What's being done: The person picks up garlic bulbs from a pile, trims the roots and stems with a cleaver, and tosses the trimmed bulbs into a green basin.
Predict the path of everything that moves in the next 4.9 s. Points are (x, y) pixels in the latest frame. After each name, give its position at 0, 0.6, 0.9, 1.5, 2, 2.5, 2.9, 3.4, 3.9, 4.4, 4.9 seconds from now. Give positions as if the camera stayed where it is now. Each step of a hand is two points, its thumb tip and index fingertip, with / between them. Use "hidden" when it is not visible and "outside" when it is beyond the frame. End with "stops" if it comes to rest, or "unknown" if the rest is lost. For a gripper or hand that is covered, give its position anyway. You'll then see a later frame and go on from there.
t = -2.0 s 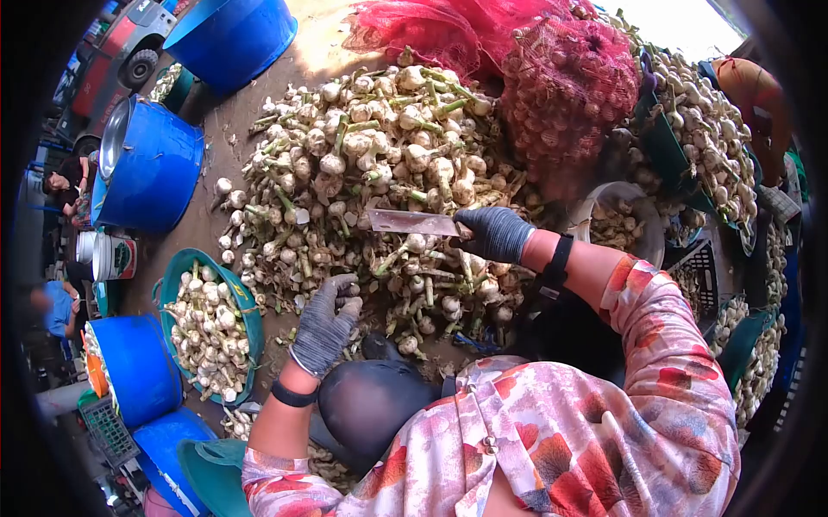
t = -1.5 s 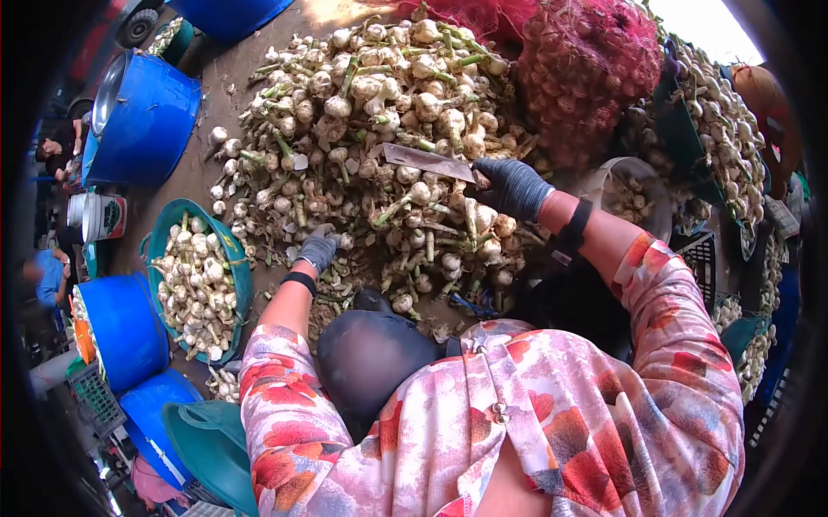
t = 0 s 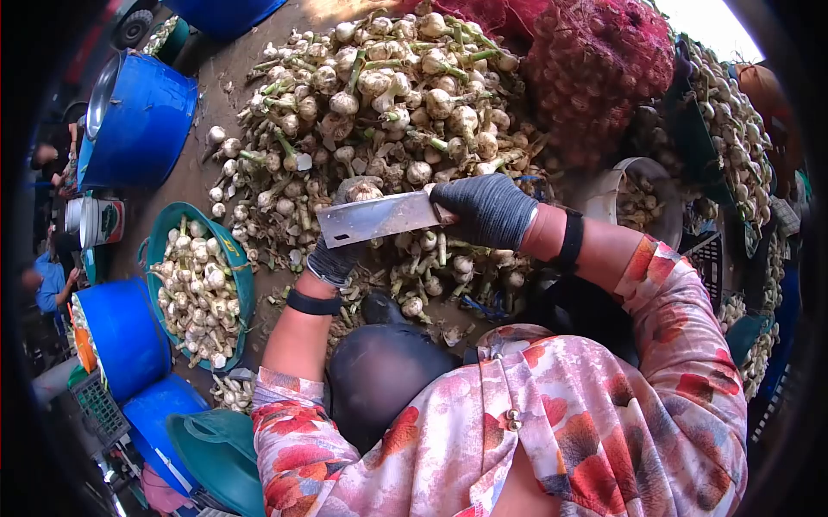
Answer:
steel cleaver: (382, 216) (398, 226) (383, 150) (379, 206) (454, 154) (414, 203) (380, 242) (395, 247) (387, 149) (419, 197) (445, 157)
garlic bulb: (364, 195) (373, 213) (389, 212) hidden hidden hidden hidden hidden hidden hidden hidden
garlic bulb: hidden hidden hidden hidden (430, 195) (399, 186) (379, 215) (379, 225) (388, 216) (365, 219) hidden
left hand: (372, 216)/(374, 195) (398, 239)/(378, 210) (415, 227)/(386, 181) (395, 224)/(396, 210) (409, 208)/(400, 175) (408, 217)/(409, 198) (386, 233)/(386, 213) (402, 249)/(379, 219) (403, 229)/(380, 192) (360, 219)/(358, 206) (399, 191)/(392, 162)
right hand: (447, 225)/(443, 205) (452, 204)/(449, 191) (409, 211)/(417, 209) (434, 236)/(435, 209) (481, 201)/(493, 191) (463, 230)/(463, 208) (442, 249)/(436, 231) (446, 237)/(438, 219) (396, 224)/(404, 203) (457, 228)/(462, 211) (468, 202)/(480, 188)

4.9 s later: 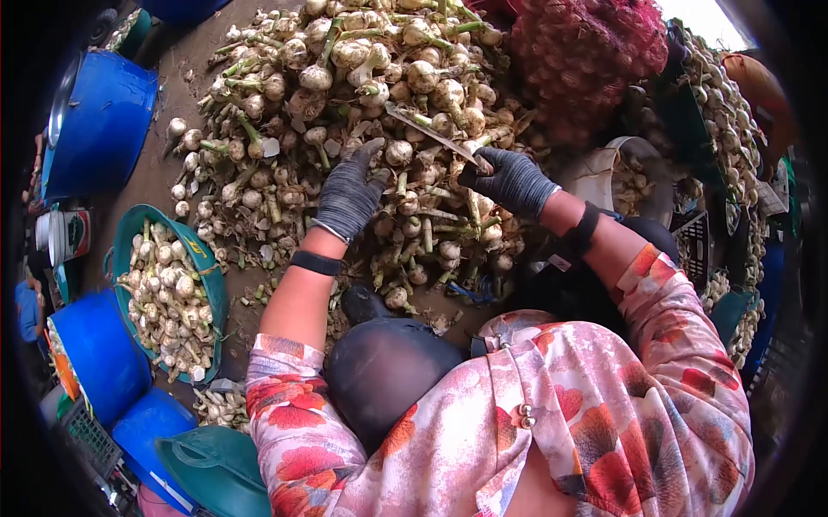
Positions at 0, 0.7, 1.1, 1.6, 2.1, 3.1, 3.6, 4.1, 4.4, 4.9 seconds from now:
steel cleaver: (433, 134) (420, 155) (374, 232) (380, 238) (349, 137) (394, 142) (359, 204) (339, 290) (362, 283) (405, 261)
garlic bulb: (399, 153) (387, 167) (380, 193) (364, 210) (360, 218) hidden hidden hidden hidden hidden
garlic bulb: (314, 136) (314, 136) (314, 136) (314, 136) (314, 136) (313, 137) (319, 184) (334, 244) (349, 253) (380, 237)
left hand: (381, 173)/(372, 141) (414, 185)/(400, 152) (398, 212)/(382, 177) (394, 229)/(357, 195) (373, 222)/(318, 176) (297, 142)/(290, 149) (340, 207)/(322, 185) (353, 274)/(332, 245) (371, 278)/(353, 256) (415, 270)/(400, 243)
right hand: (462, 183)/(472, 167) (462, 194)/(466, 173) (445, 233)/(434, 212) (433, 222)/(421, 202) (362, 224)/(365, 209) (428, 185)/(434, 172) (411, 226)/(407, 202) (409, 290)/(399, 271) (419, 274)/(408, 258) (468, 260)/(462, 241)

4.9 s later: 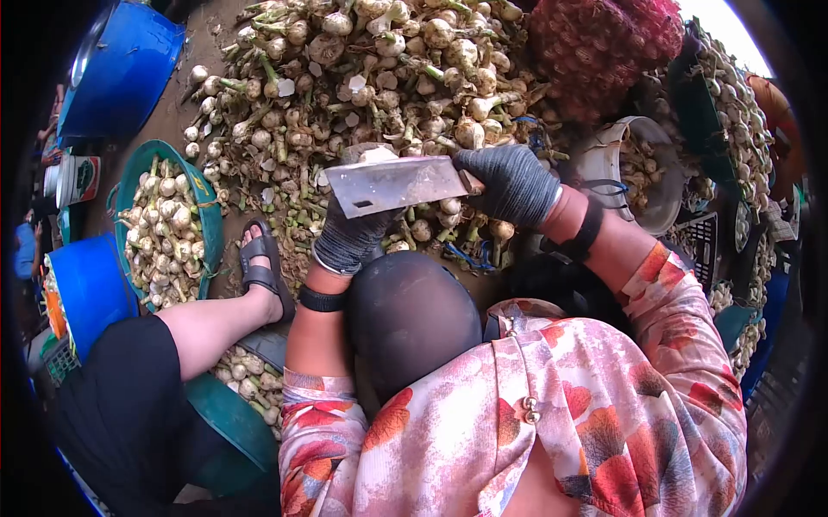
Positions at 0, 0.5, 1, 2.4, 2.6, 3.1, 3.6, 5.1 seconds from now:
steel cleaver: (399, 184) (449, 184) (478, 162) (416, 167) (369, 187) (337, 241) (315, 158) (372, 160)
garlic bulb: (376, 156) (432, 164) (412, 152) hidden hidden hidden hidden hidden
garlic bulb: hidden hidden hidden (377, 156) (363, 165) (330, 211) (312, 227) (259, 242)
left hand: (407, 192)/(395, 158) (446, 201)/(437, 152) (428, 161)/(411, 132) (382, 162)/(365, 143) (347, 167)/(355, 160) (333, 234)/(316, 205) (325, 242)/(287, 208) (318, 203)/(304, 177)
right hand: (464, 189)/(460, 169) (508, 189)/(500, 169) (514, 197)/(515, 174) (442, 201)/(449, 180) (412, 205)/(415, 188) (385, 225)/(371, 208) (336, 205)/(350, 194) (399, 190)/(408, 174)

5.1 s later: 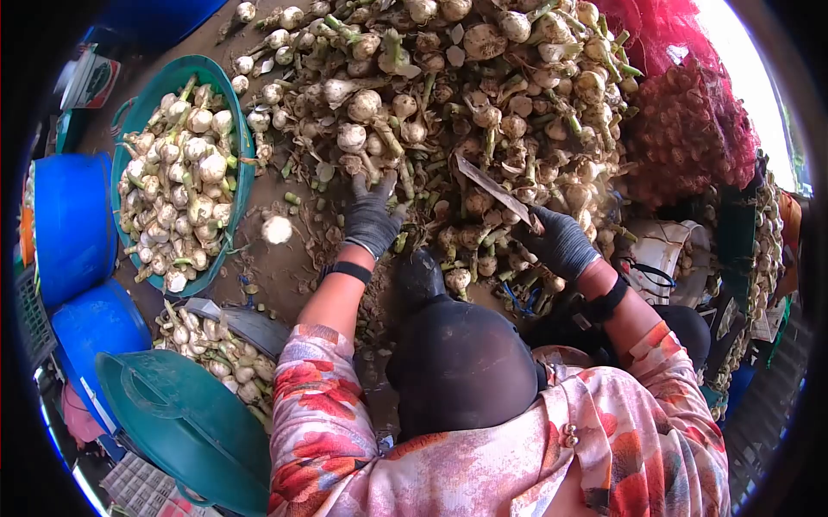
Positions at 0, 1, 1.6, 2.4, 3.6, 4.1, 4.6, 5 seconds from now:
steel cleaver: (494, 190) (427, 213) (508, 157) (447, 264) (499, 217) (496, 194) (411, 260) (428, 272)
garlic bulb: hidden (408, 226) (446, 230) (443, 233) hidden hidden hidden hidden
garlic bulb: (352, 137) (352, 137) (352, 137) (352, 137) (352, 137) (352, 125) (417, 209) (426, 230)
left hand: (398, 206)/(391, 170) (413, 213)/(413, 200) (441, 260)/(432, 207) (457, 264)/(449, 229) (219, 146)/(169, 136) (381, 125)/(350, 121) (434, 251)/(423, 213) (434, 277)/(420, 240)
right hand: (519, 236)/(526, 219) (487, 240)/(489, 219) (488, 210)/(483, 226) (505, 258)/(506, 242) (532, 254)/(538, 238) (528, 236)/(533, 214) (479, 269)/(474, 249) (485, 265)/(476, 240)

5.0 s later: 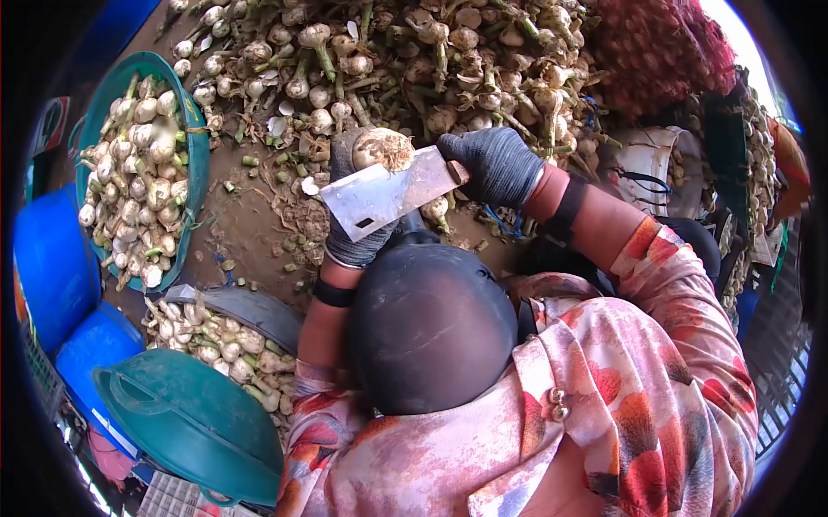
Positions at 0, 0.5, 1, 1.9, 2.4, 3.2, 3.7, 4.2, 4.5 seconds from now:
steel cleaver: (391, 193) (440, 63) (382, 126) (418, 105) (368, 152) (390, 100) (390, 188) (423, 111) (407, 142)
garlic bulb: (382, 150) (361, 166) (404, 170) hidden hidden hidden hidden hidden hidden
garlic bulb: hidden hidden hidden (322, 128) (353, 183) (360, 134) (383, 148) (355, 162) (303, 160)
left hand: (399, 199)/(375, 159) (411, 188)/(344, 132) (393, 143)/(398, 126) (331, 137)/(311, 118) (351, 174)/(363, 162) (381, 156)/(369, 118) (400, 192)/(388, 155) (382, 176)/(353, 140) (321, 162)/(329, 138)
right hand: (454, 176)/(438, 149) (455, 120)/(452, 114) (438, 189)/(433, 139) (463, 135)/(465, 118) (430, 178)/(428, 153) (425, 153)/(433, 138) (458, 178)/(449, 159) (465, 157)/(465, 130) (438, 196)/(441, 173)

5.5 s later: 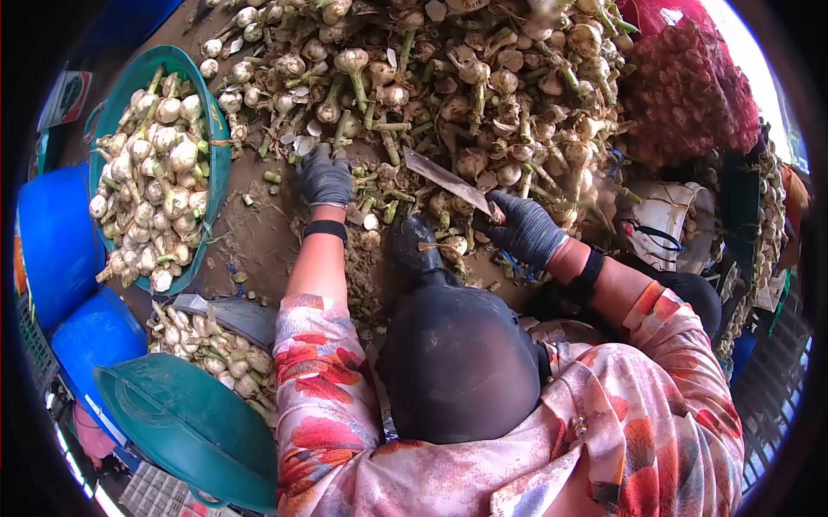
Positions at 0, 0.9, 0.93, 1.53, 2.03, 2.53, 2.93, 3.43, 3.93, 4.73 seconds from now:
steel cleaver: (449, 182) (597, 135) (599, 135) (742, 209) (586, 175) (471, 173) (476, 105) (432, 185) (419, 235) (506, 188)
small garlic bulb with long stem: hidden (519, 194) (523, 196) (697, 249) hidden hidden hidden hidden hidden hidden
garlic bulb: hidden hidden hidden hidden (422, 160) (413, 223) (416, 207) (408, 202) (415, 199) hidden
left hand: (345, 152)/(326, 144) (524, 199)/(529, 192) (526, 206)/(529, 194) (380, 147)/(383, 118) (378, 136)/(396, 130) (428, 211)/(429, 200) (440, 228)/(421, 171) (431, 210)/(420, 179) (431, 239)/(421, 209) (427, 247)/(436, 228)
right hand: (480, 225)/(486, 208) (565, 206)/(565, 203) (564, 201)/(564, 202) (721, 228)/(720, 232) (599, 230)/(608, 209) (503, 216)/(512, 198) (451, 182)/(455, 189) (475, 230)/(482, 209) (490, 244)/(481, 224) (542, 227)/(547, 212)

